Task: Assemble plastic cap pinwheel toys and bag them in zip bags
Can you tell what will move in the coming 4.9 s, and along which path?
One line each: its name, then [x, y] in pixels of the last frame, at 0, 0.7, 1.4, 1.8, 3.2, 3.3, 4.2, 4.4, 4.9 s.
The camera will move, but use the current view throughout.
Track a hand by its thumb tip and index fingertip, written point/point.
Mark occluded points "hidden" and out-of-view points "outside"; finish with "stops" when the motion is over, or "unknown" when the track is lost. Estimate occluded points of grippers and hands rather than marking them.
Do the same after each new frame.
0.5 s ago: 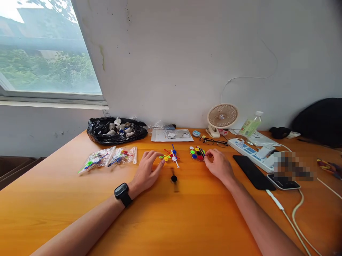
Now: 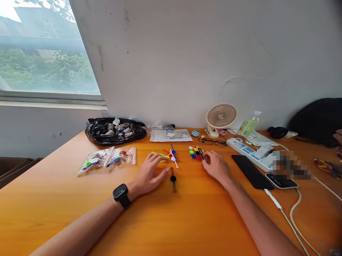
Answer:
black plastic cap piece with stems: [173, 178] [173, 178] [176, 178] [179, 166] [180, 162] stops
left hand: [169, 170]/[171, 162] [176, 198]/[179, 166] [170, 174]/[167, 154] [168, 174]/[169, 156] [165, 166]/[163, 159] [165, 167]/[164, 160] [166, 171]/[170, 159] stops
right hand: [205, 159]/[204, 158] [201, 157]/[202, 156] [176, 181]/[178, 178] [181, 168]/[178, 167] [186, 162]/[185, 163] [188, 159]/[186, 157] [173, 150]/[173, 150] [175, 147]/[174, 148] [181, 153]/[178, 153]

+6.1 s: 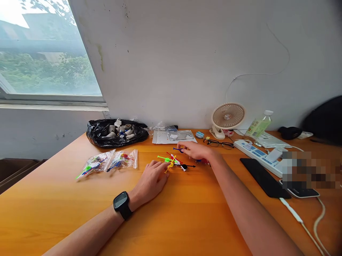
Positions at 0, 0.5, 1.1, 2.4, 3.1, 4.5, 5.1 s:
blue plastic cap piece with stems: [182, 151] [184, 152] [180, 159] stops
left hand: [167, 174]/[173, 165] [168, 174]/[175, 166] [168, 174]/[175, 168] [168, 174]/[169, 160] [168, 172]/[165, 158] [166, 172]/[168, 165] [165, 172]/[168, 164]
right hand: [182, 151]/[179, 152] [185, 152]/[181, 153] [182, 156]/[178, 158] [193, 161]/[193, 160] [187, 177]/[187, 168] [187, 167]/[188, 167] [195, 171]/[188, 170]

